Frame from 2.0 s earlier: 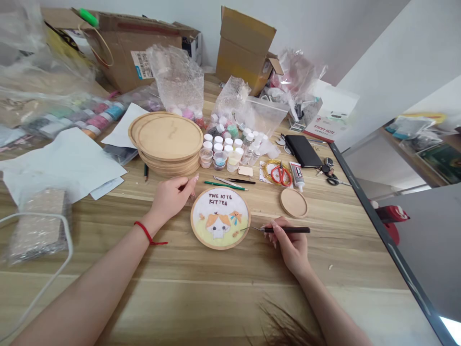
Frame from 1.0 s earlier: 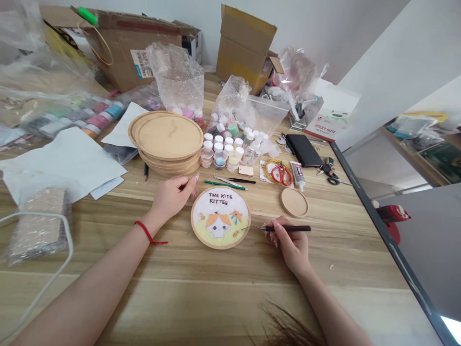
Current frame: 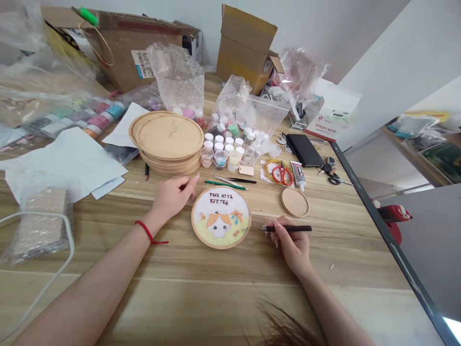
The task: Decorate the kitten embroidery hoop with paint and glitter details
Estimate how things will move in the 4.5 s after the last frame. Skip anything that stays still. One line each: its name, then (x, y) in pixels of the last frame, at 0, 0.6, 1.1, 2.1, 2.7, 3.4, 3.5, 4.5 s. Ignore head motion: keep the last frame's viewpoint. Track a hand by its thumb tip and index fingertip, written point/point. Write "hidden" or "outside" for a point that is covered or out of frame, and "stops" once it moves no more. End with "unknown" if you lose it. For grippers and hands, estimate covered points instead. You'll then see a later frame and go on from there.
black-handled palette knife: (277, 229) (278, 227) (279, 224) (278, 230) (276, 228) (279, 230) (279, 230) (284, 222)
right hand: (275, 224)/(267, 227) (277, 223)/(269, 225) (278, 220)/(269, 221) (278, 228)/(268, 229) (274, 228)/(265, 226) (279, 228)/(270, 230) (279, 228)/(271, 231) (281, 219)/(276, 220)

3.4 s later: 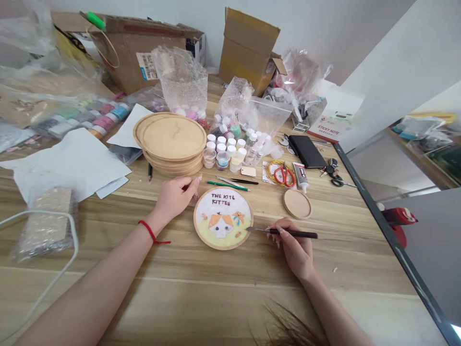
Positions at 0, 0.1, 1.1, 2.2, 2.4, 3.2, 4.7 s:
black-handled palette knife: (282, 232) (282, 232) (286, 224) (267, 237) (265, 236) stops
right hand: (281, 230)/(272, 232) (282, 230)/(273, 232) (283, 220)/(279, 222) (257, 235)/(256, 239) (255, 234)/(254, 239) stops

